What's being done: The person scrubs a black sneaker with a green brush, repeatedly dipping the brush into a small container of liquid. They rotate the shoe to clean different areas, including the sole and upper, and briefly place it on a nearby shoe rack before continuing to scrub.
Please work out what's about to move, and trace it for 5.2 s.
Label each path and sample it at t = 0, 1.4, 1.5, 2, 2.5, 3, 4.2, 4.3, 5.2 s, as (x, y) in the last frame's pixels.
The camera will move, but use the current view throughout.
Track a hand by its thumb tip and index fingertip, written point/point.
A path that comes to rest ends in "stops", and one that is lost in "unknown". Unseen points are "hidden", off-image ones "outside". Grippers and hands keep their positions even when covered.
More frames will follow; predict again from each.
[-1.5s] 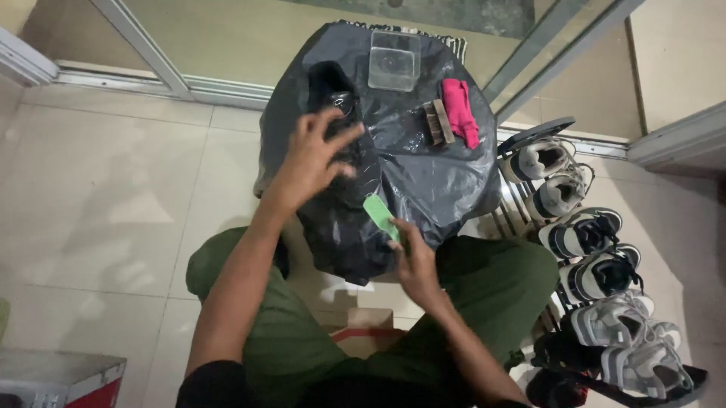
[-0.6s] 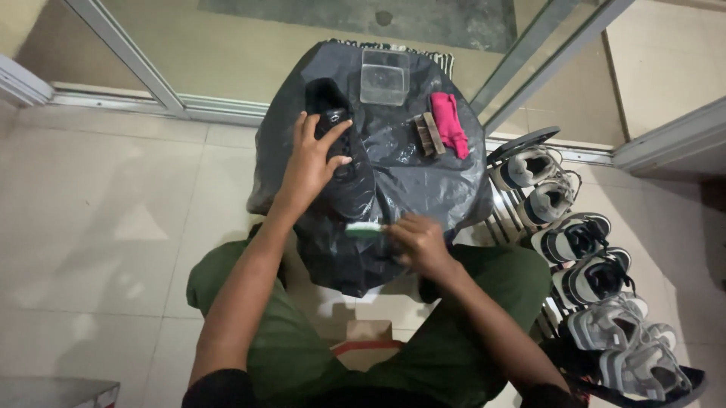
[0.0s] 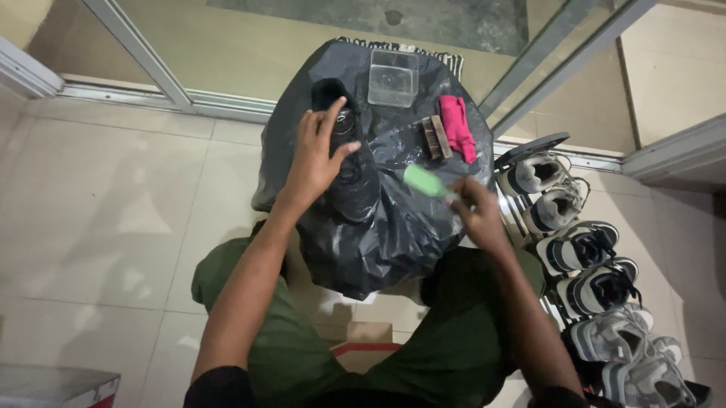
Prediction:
black sneaker: (344, 153) (338, 156) (341, 158) (336, 180) (347, 188) stops
green brush: (433, 186) (400, 66) (410, 70) (412, 168) (371, 218) (393, 169) (399, 147) (379, 185) (374, 201)
left hand: (357, 142)/(342, 97) (349, 119)/(343, 114) (352, 120)/(344, 114) (357, 135)/(350, 136) (374, 149)/(365, 154) (375, 150)/(364, 157) (363, 142)/(349, 159) stops
right hand: (448, 202)/(448, 194) (412, 78)/(410, 69) (426, 93)/(424, 67) (425, 173)/(424, 160) (382, 204)/(380, 202) (403, 163)/(403, 162) (410, 148)/(410, 147) (389, 175)/(388, 173) (383, 194)/(385, 194)

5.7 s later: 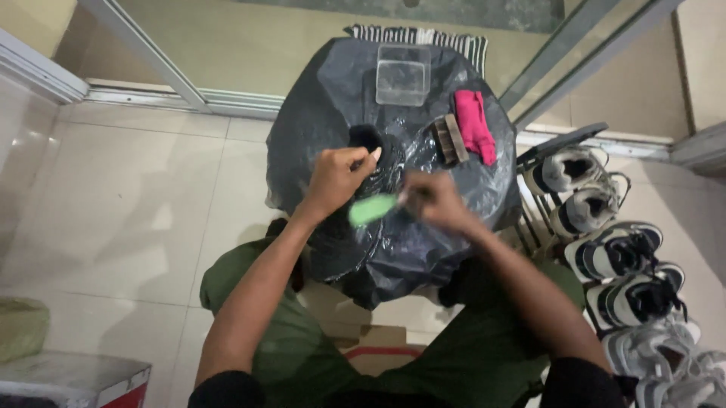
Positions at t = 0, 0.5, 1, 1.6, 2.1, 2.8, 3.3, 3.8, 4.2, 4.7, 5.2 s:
green brush: (381, 206) (391, 219) (378, 243) (369, 250) (397, 211) (363, 267) (398, 197) (419, 179) (422, 184) (469, 117) (452, 108)
left hand: (377, 157)/(361, 175) (389, 158)/(365, 178) (393, 163)/(370, 180) (394, 164)/(372, 182) (392, 162)/(372, 180) (400, 168)/(378, 182) (396, 168)/(376, 182) (396, 168)/(376, 184) (398, 172)/(379, 184) (381, 194)/(367, 174) (375, 188)/(351, 179)
right hand: (401, 198)/(402, 201) (413, 207)/(410, 212) (397, 231)/(396, 234) (388, 239)/(387, 240) (432, 218)/(414, 198) (379, 256)/(385, 253) (422, 180)/(422, 178) (436, 160)/(439, 163) (439, 171)/(444, 170) (482, 134)/(483, 136) (463, 127)/(471, 124)

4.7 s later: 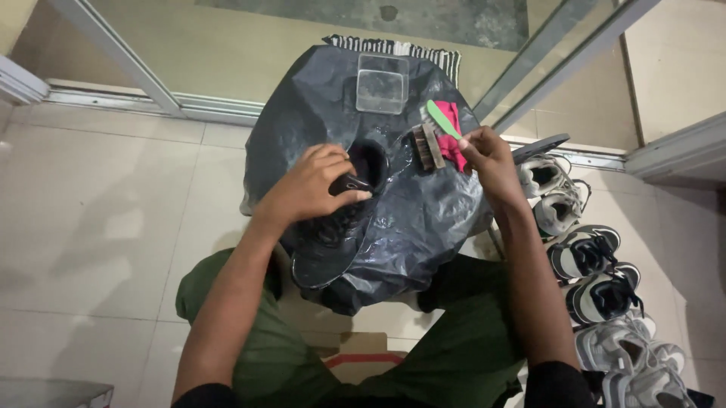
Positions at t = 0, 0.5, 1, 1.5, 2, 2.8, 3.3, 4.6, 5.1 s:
black sneaker: (338, 218) (342, 214) (326, 185) (337, 182) (336, 182) (349, 179) (348, 176) (333, 169) (326, 162)
green brush: (447, 125) (431, 116) (408, 89) (388, 73) (403, 94) (411, 176) (405, 186) (364, 177) (372, 158)
left hand: (364, 198)/(350, 178) (359, 192)/(335, 183) (317, 145)/(298, 158) (338, 160)/(311, 160) (334, 175)/(316, 181) (342, 178)/(325, 174) (328, 154)/(321, 158) (310, 151)/(312, 152) (300, 141)/(302, 149)
right hand: (459, 141)/(461, 143) (441, 134)/(449, 132) (414, 107)/(421, 96) (391, 85)/(397, 79) (421, 103)/(414, 109) (426, 195)/(423, 189) (419, 189)/(425, 184) (383, 171)/(389, 174) (383, 176)/(383, 181)

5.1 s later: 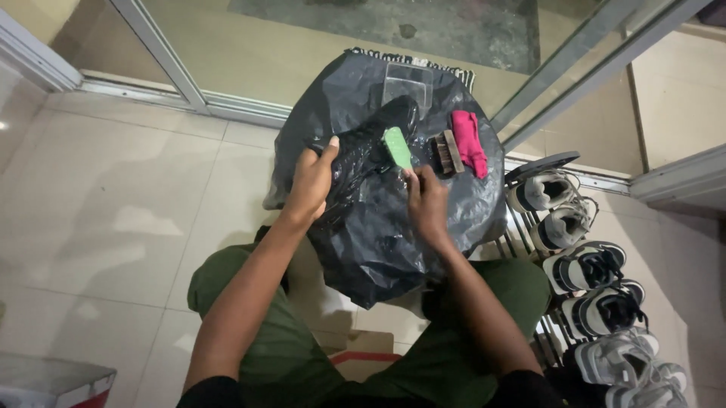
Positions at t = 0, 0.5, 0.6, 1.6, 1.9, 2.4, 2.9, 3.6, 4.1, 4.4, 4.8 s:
black sneaker: (361, 154) (360, 148) (360, 149) (370, 151) (372, 145) (380, 149) (379, 153) (373, 147) (374, 149) stops
green brush: (400, 155) (374, 172) (357, 192) (418, 148) (394, 165) (431, 140) (414, 155) (392, 173) (381, 190) (417, 158) (432, 144)
left hand: (341, 132)/(338, 141) (334, 140)/(332, 155) (335, 135)/(331, 150) (352, 131)/(349, 143) (340, 136)/(336, 148) (361, 130)/(342, 145) (354, 141)/(350, 156) (329, 130)/(334, 135) (331, 132)/(338, 135) (334, 137)/(346, 138) (361, 123)/(352, 144)
right hand: (410, 173)/(409, 178) (377, 192)/(380, 197) (369, 206)/(374, 211) (417, 168)/(420, 175) (399, 185)/(402, 193) (432, 161)/(435, 166) (413, 176)/(421, 182) (396, 190)/(403, 197) (388, 202)/(393, 206) (421, 173)/(428, 174) (434, 162)/(440, 169)

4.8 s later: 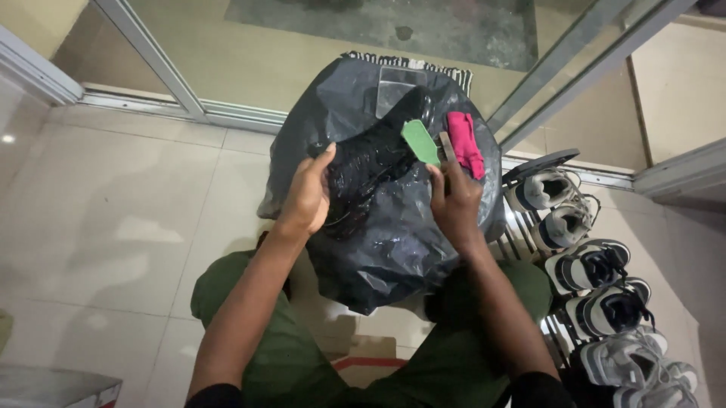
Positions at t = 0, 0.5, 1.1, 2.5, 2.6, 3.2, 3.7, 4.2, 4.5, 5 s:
black sneaker: (369, 156) (373, 143) (369, 144) (357, 158) (357, 157) (365, 171) (365, 182) (385, 177) (507, 204) (610, 375)
green brush: (424, 148) (397, 169) (415, 156) (413, 170) (418, 171) (421, 173) (425, 188) stops
left hand: (350, 131)/(342, 152) (352, 145)/(349, 137) (339, 140)/(337, 137) (323, 140)/(328, 162) (329, 151)/(331, 168) (382, 186)/(366, 186) (346, 199)/(327, 172) (358, 198)/(353, 197) (484, 234)/(489, 213) (586, 389)/(586, 367)
right hand: (426, 166)/(434, 174) (403, 191)/(407, 197) (418, 174)/(421, 182) (411, 189)/(422, 190) (415, 191)/(426, 187) (420, 194)/(435, 191) (380, 206)/(396, 180) (406, 206)/(412, 174) (520, 253)/(543, 218) outside/(663, 405)

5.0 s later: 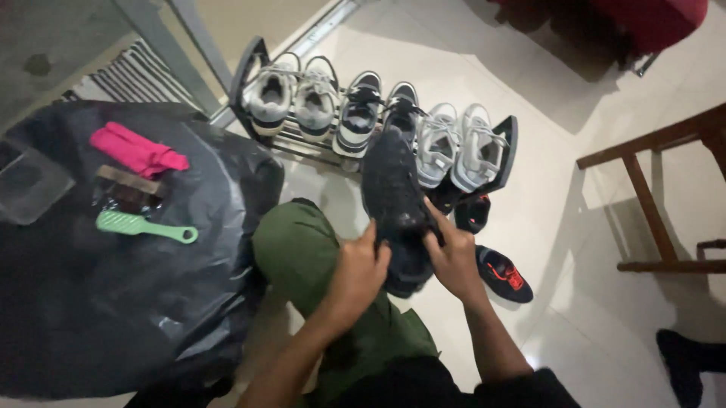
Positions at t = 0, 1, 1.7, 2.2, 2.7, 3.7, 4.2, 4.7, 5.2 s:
black sneaker: (396, 210) (412, 211) (407, 195) (402, 193) (402, 193) (402, 193) (402, 193) (402, 193) hidden
black sneaker: (445, 199) (445, 199) (445, 199) (445, 199) (443, 200) (444, 212) (441, 237) (454, 257) (391, 255)
left hand: (386, 243)/(378, 224) (404, 194)/(403, 192) (392, 179)/(394, 180) (411, 211)/(412, 214) (445, 182)/(441, 188) (442, 197)/(433, 194) (439, 241)/(425, 234) (460, 280)/(438, 255) (396, 315)/(350, 266)
right hand: (428, 233)/(424, 201) (427, 195)/(427, 191) (422, 170)/(424, 167) (450, 203)/(450, 199) (458, 194)/(459, 193) (450, 209)/(454, 199) (454, 256)/(457, 239) (465, 289)/(467, 259) (430, 292)/(431, 252)

